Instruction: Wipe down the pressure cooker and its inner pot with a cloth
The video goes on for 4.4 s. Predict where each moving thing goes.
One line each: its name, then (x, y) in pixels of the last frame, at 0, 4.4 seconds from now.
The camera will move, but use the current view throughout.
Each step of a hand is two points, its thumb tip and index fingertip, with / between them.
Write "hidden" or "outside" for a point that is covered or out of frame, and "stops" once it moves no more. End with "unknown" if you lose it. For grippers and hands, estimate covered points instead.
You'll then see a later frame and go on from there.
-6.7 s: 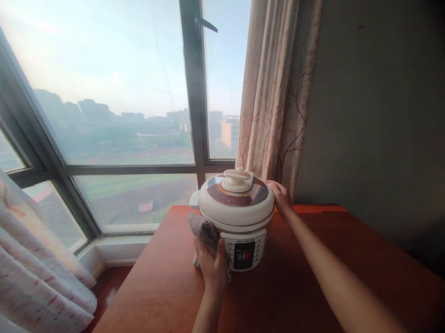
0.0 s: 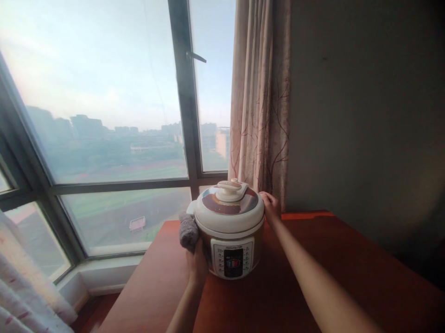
gray cleaning cloth: (188, 231) (213, 257)
left hand: (198, 236)/(200, 233) (224, 274)/(212, 254)

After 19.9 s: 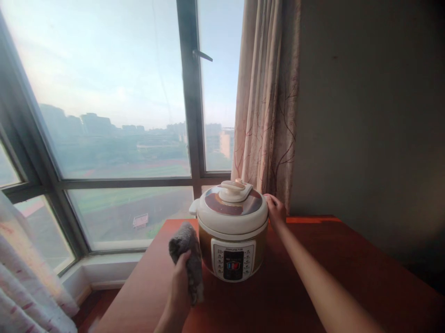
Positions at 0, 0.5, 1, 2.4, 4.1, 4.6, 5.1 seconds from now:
gray cleaning cloth: (187, 254) (194, 238) (193, 225) hidden (198, 276) (182, 263) (159, 246)
left hand: (192, 254)/(194, 257) (202, 239)/(204, 239) (199, 205)/(200, 211) unknown

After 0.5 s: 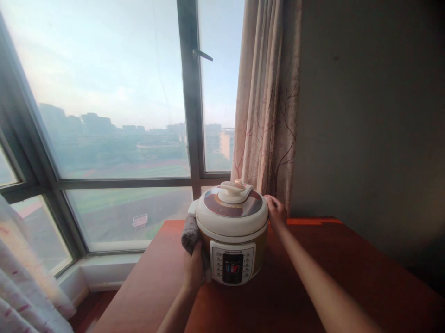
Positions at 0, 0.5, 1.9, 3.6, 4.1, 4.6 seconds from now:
gray cleaning cloth: (193, 240) (192, 227) hidden (196, 279) (180, 267) (157, 250)
left hand: (201, 241)/(203, 241) (199, 207)/(199, 212) unknown

